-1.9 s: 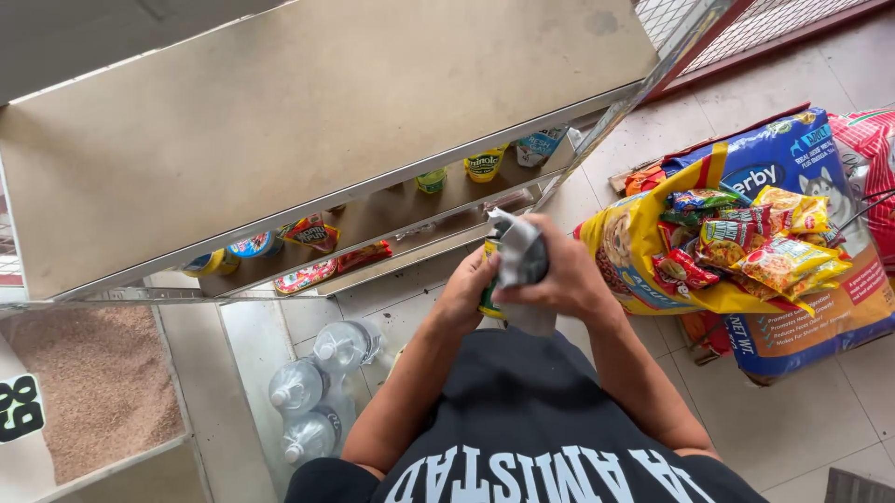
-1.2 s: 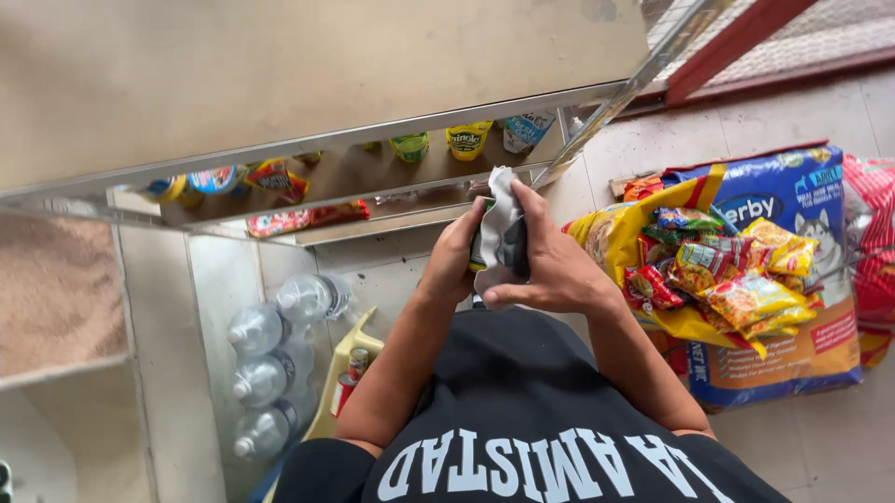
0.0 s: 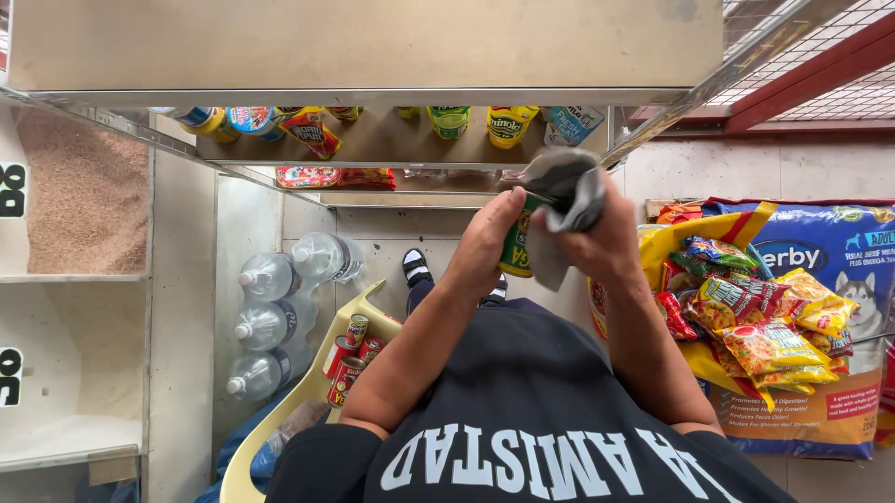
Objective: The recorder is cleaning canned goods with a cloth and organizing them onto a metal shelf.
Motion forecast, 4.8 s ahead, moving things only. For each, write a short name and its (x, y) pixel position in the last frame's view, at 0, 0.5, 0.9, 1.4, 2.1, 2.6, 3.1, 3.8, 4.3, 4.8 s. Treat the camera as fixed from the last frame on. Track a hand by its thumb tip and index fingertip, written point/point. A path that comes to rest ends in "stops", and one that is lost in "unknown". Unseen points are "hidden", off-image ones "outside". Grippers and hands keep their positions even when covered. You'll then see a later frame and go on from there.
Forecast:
green Mega sardine can: (520, 238) (519, 234) (520, 222) (518, 216) (520, 235) (525, 214) (529, 210) (515, 212) (515, 219) (511, 208)
grey cleaning cloth: (564, 203) (561, 210) (549, 216) (574, 195) (565, 199) (597, 181) (556, 202) (555, 207) (546, 202) (533, 221)
left hand: (515, 185)/(532, 199) (517, 189)/(534, 200) (518, 179)/(535, 185) (501, 174)/(524, 187) (519, 181)/(531, 203) (511, 170)/(531, 187) (524, 176)/(539, 180) (486, 164)/(521, 178) (493, 179)/(513, 207) (498, 169)/(519, 186)
right hand: (522, 227)/(551, 179) (521, 233)/(565, 163) (518, 249)/(558, 158) (535, 227)/(587, 147) (529, 222)/(568, 171) (585, 185)/(609, 167) (515, 235)/(564, 150) (512, 268)/(573, 156) (511, 235)/(542, 161) (501, 251)/(541, 165)

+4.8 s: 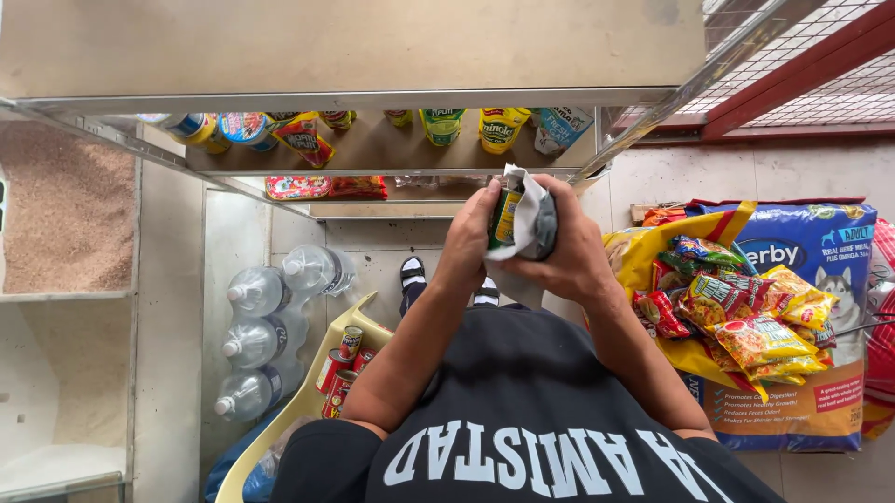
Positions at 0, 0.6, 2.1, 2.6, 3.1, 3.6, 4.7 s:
green Mega sardine can: (506, 214) (525, 240) (536, 217) (517, 217) (491, 182) (485, 163) (480, 168)
grey cleaning cloth: (529, 226) (580, 193) (608, 171) (572, 164) (521, 170) (521, 151) (563, 115)
left hand: (493, 176)/(514, 192) (526, 193)/(545, 203) (529, 179)/(548, 185) (515, 167)/(532, 177) (491, 141)/(509, 148) (468, 121)/(491, 131) (458, 114)/(497, 128)
right hand: (498, 257)/(535, 171) (555, 192)/(582, 178) (577, 183)/(591, 178) (515, 203)/(559, 154) (485, 196)/(524, 136) (481, 207)/(535, 137) (524, 135)/(552, 118)

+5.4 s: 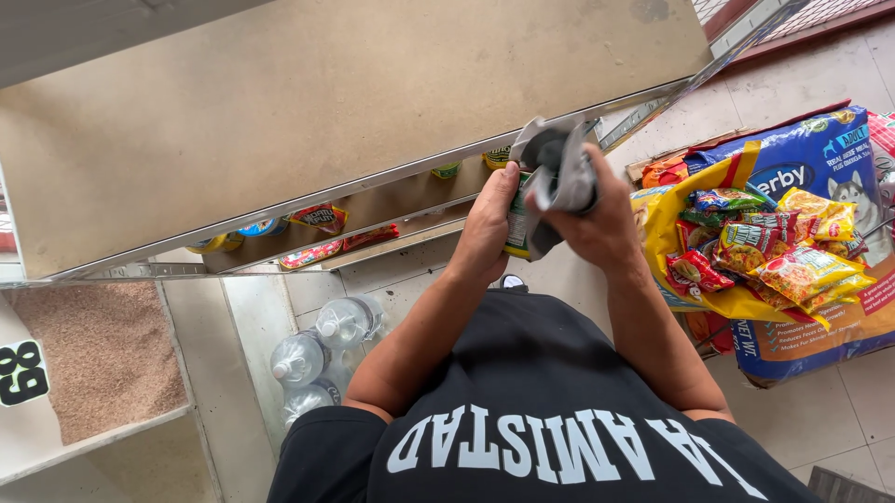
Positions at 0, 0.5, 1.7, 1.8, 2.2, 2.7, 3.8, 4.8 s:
grey cleaning cloth: (555, 175) (604, 136) (539, 191) (542, 195) (598, 168) (558, 179) (542, 190) (557, 159)
left hand: (506, 162)/(521, 182) (504, 171)/(538, 170) (501, 175)/(513, 177) (507, 179)/(517, 180) (475, 165)/(524, 179) (508, 171)/(527, 188) (486, 167)/(511, 182) (489, 173)/(515, 193)
right hand: (519, 215)/(550, 149) (586, 147)/(598, 139) (506, 245)/(533, 160) (511, 230)/(538, 164) (631, 158)/(615, 154) (519, 220)/(555, 171) (519, 262)/(549, 168) (543, 158)/(553, 151)

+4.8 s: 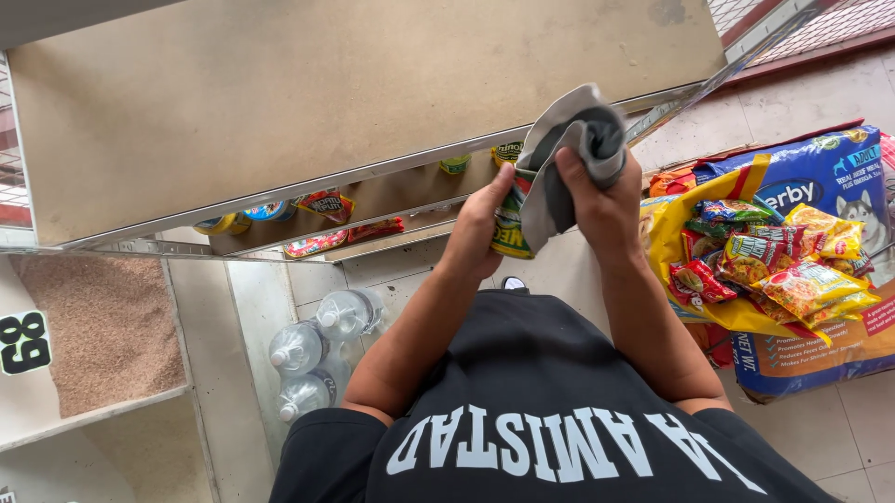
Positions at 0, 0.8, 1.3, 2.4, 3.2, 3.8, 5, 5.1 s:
green Mega sardine can: (513, 221) (513, 210) (510, 213) (515, 202) (512, 202) (515, 204) (552, 207) (564, 212)
grey cleaning cloth: (571, 156) (556, 175) (539, 197) (538, 202) (584, 173) (541, 198) (627, 179) (611, 188)
left hand: (501, 167)/(526, 189) (499, 162)/(524, 178) (509, 170)/(530, 188) (493, 167)/(516, 177) (478, 160)/(520, 176) (492, 164)/(523, 178) (533, 166)/(559, 182) (546, 170)/(567, 186)
right hand: (556, 154)/(567, 148) (512, 218)/(552, 149) (506, 240)/(543, 160) (489, 250)/(537, 157) (575, 171)/(576, 161) (506, 236)/(540, 149) (640, 207)/(637, 172) (601, 252)/(618, 183)

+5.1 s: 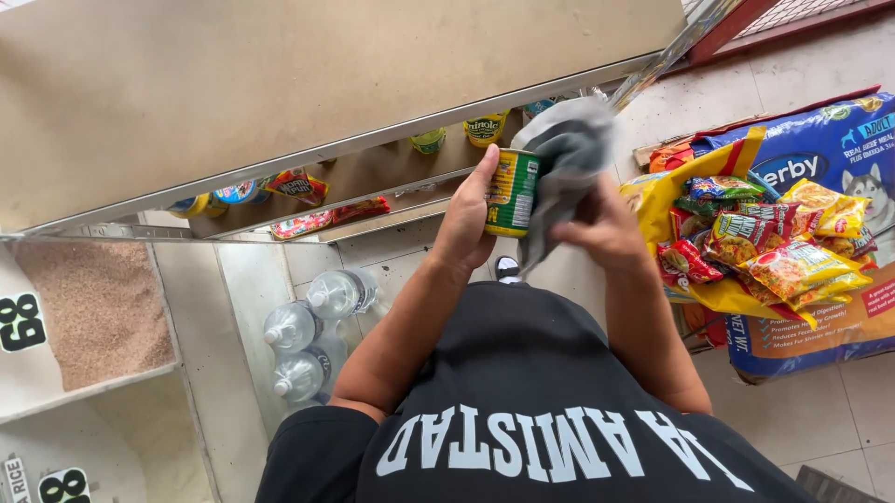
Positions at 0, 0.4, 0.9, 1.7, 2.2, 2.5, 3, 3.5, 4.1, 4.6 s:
green Mega sardine can: (512, 193) (545, 200) (561, 209) (553, 194) (559, 225) (563, 236) (554, 217) (548, 217) (557, 243) (548, 208)
grey cleaning cloth: (565, 165) (565, 195) (581, 205) (578, 207) (595, 201) (597, 201) (618, 201) (580, 206) (596, 197) (606, 171)
left hand: (489, 150)/(515, 165) (529, 167)/(543, 186) (541, 179)/(559, 197) (530, 182)/(556, 189) (544, 184)/(565, 191) (552, 187)/(576, 198) (522, 177)/(547, 194) (528, 178)/(556, 206) (544, 177)/(570, 180) (508, 167)/(545, 172)
right hand: (555, 232)/(574, 159) (538, 226)/(571, 140) (551, 252)/(573, 156) (551, 244)/(584, 152) (569, 228)/(585, 162) (574, 197)/(588, 169) (611, 190)/(613, 150) (548, 237)/(574, 151) (569, 192)/(578, 161) (596, 206)/(611, 147)

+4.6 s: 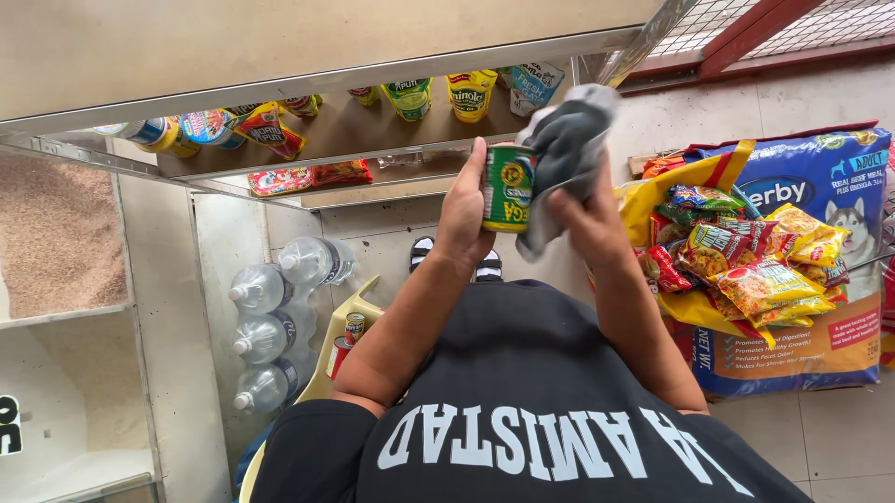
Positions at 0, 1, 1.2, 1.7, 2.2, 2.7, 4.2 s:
green Mega sardine can: (508, 189) (507, 224) (509, 177) (489, 188) (510, 215) (506, 201) (515, 226)
grey cleaning cloth: (566, 156) (544, 179) (525, 185) (590, 154) (548, 177) (544, 190) (544, 186)
left hand: (472, 140)/(509, 152) (511, 146)/(531, 155) (500, 146)/(520, 152) (451, 134)/(507, 142) (506, 137)/(530, 160) (507, 136)/(530, 171) (523, 148)/(542, 171)
right hand: (552, 190)/(575, 134) (535, 177)/(545, 144) (494, 228)/(522, 139) (631, 131)/(607, 122) (508, 202)/(546, 133) (516, 224)/(546, 137) (520, 199)/(537, 147)

